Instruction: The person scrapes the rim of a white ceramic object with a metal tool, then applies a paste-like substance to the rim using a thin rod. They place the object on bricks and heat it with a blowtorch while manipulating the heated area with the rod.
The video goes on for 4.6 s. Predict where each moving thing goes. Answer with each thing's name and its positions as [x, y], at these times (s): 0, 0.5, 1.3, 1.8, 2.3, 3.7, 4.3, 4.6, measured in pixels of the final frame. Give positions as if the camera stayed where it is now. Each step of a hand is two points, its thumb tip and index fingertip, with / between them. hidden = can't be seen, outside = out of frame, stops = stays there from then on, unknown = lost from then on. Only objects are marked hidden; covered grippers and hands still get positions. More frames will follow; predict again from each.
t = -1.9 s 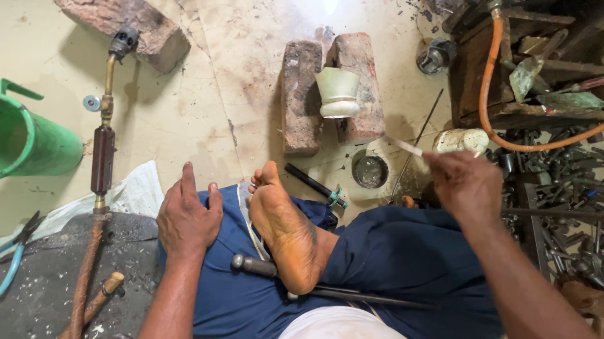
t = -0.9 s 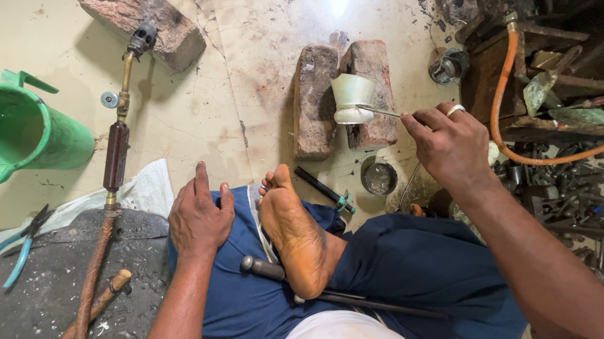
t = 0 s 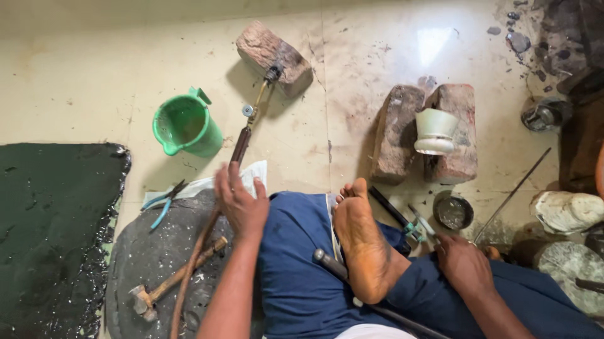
brass blowtorch with brown handle: [251, 121] [257, 114] [401, 204] [400, 204] [401, 205] stops
long metal tweezers: [428, 229] [430, 220] [457, 235] stops
left hand: [258, 180]/[233, 163] [254, 148]/[245, 143] [351, 249]/[347, 210] [342, 247]/[344, 209] [343, 249]/[347, 209] [342, 253]/[344, 211] stops
right hand: [440, 247]/[438, 234] [432, 246]/[434, 222] [390, 188]/[394, 164] [385, 187]/[389, 167] [384, 189]/[388, 179] [386, 195]/[391, 167] [382, 196]/[387, 175] [381, 198]/[387, 180]

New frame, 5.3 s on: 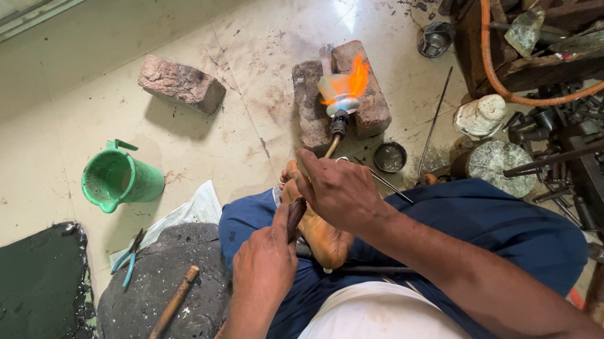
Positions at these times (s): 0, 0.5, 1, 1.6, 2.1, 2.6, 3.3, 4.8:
brass blowtorch with brown handle: [313, 180] [302, 186] [292, 188] [295, 195] [304, 198] [312, 199] [305, 194] [309, 189]
long metal tweezers: [383, 182] [383, 181] [382, 184] [420, 171] [421, 164] [424, 174] [418, 162] [415, 120]
left hand: [290, 242]/[281, 199] [280, 244]/[273, 204] [279, 244]/[266, 208] [276, 257]/[268, 212] [283, 261]/[275, 213] [289, 261]/[283, 211] [283, 258]/[276, 210] [287, 247]/[280, 204]
right hand: [294, 176]/[299, 149] [400, 184]/[404, 180] [408, 187]/[405, 184] [431, 184]/[432, 178] [429, 171]/[428, 168] [436, 175]/[433, 179] [423, 166]/[425, 168] [437, 133]/[433, 124]

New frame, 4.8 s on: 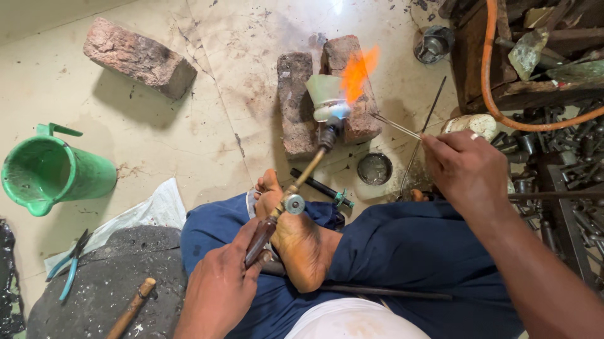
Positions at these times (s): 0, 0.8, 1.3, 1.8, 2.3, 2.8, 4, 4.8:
brass blowtorch with brown handle: [287, 197] [271, 186] [271, 188] [286, 200] [287, 202] [288, 202] [287, 202] [269, 192]
long metal tweezers: [408, 131] [367, 111] [367, 113] [413, 137] [407, 184] [402, 180] [386, 121] [362, 113]
left hand: [259, 260]/[253, 211] [258, 250]/[241, 208] [260, 250]/[243, 211] [262, 261]/[253, 217] [266, 263]/[256, 220] [262, 268]/[256, 219] [261, 263]/[255, 219] [259, 251]/[242, 215]
right hand: [429, 148]/[426, 138] [395, 126]/[386, 113] [390, 125]/[384, 113] [430, 148]/[431, 141] [413, 186]/[412, 187] [416, 179]/[415, 182] [411, 127]/[409, 121] [393, 119]/[385, 109]

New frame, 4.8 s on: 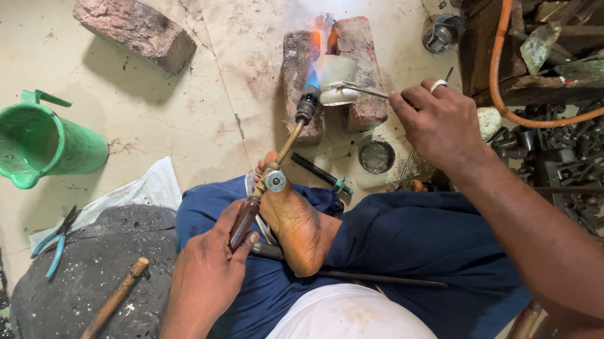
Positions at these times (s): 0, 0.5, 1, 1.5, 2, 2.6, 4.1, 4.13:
brass blowtorch with brown handle: [270, 174] [292, 178] [264, 163] [274, 170] [279, 174] [282, 176] [279, 183] [279, 183]
long metal tweezers: [377, 92] [408, 119] [422, 131] [438, 121] [437, 134] stops
long thin metal rod: [447, 76] [447, 76] [447, 76] [449, 106] [438, 110] [464, 58] [448, 119] [447, 119]
left hand: [258, 234]/[241, 196] [265, 243]/[258, 197] [250, 224]/[233, 187] [258, 225]/[242, 191] [256, 237]/[243, 194] [264, 240]/[249, 198] [262, 247]/[246, 205] [262, 247]/[246, 205]
right hand: [401, 105]/[393, 94] [432, 160]/[440, 134] [410, 150]/[411, 146] [399, 135]/[410, 125] [405, 141]/[426, 119] [435, 117]/[436, 109] [462, 133]/[454, 129] [462, 133]/[453, 129]

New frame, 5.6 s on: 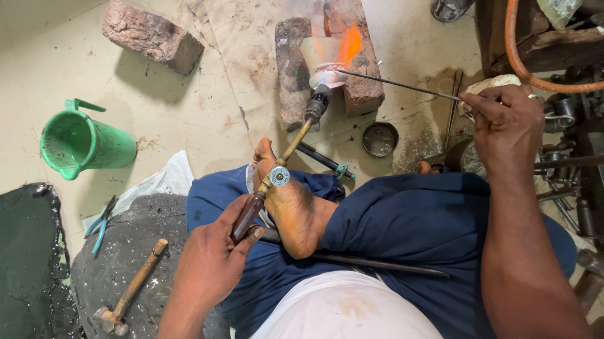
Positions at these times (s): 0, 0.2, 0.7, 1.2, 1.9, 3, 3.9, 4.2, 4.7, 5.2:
brass blowtorch with brown handle: [275, 170] [274, 170] [271, 169] [256, 160] [294, 161] [282, 164] [282, 165] [281, 163] [274, 167] [272, 165]
long thin metal rod: [415, 89] [413, 88] [414, 88] [423, 73] [267, 57] [256, 75] [257, 77] [338, 70] [428, 63] [419, 78]
left hand: [259, 232]/[246, 193] [259, 230]/[246, 192] [259, 228]/[243, 194] [246, 222]/[231, 191] [274, 222]/[261, 185] [268, 227]/[252, 187] [270, 225]/[254, 185] [268, 225]/[254, 186] [261, 230]/[249, 189] [261, 226]/[249, 188]
right hand: [484, 107]/[465, 103] [479, 107]/[465, 103] [482, 106]/[466, 101] [483, 100]/[476, 90] [292, 181]/[298, 143] [280, 179]/[280, 153] [280, 179]/[280, 151] [327, 159]/[333, 128] [499, 85]/[488, 82] [481, 89]/[469, 91]

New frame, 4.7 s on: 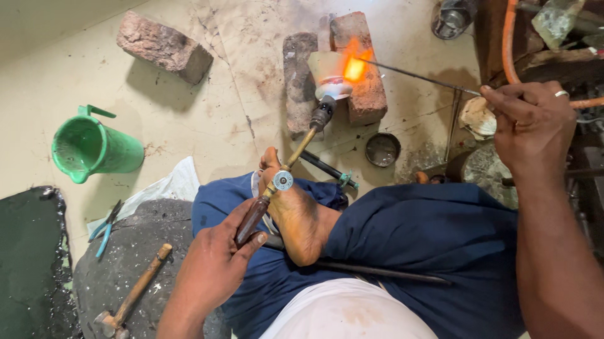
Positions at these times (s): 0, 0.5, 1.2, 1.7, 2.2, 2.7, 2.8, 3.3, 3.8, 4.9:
long thin metal rod: [429, 80] [421, 93] [419, 96] [417, 95] [422, 94] [412, 95] stops
right hand: [497, 103]/[487, 99] [480, 105]/[468, 107] [477, 110]/[467, 113] [476, 109]/[464, 110] [481, 107]/[468, 105] [476, 110]/[461, 113] [476, 110]/[461, 113] [472, 110]/[458, 111] [475, 115]/[459, 112] [476, 106]/[458, 110]

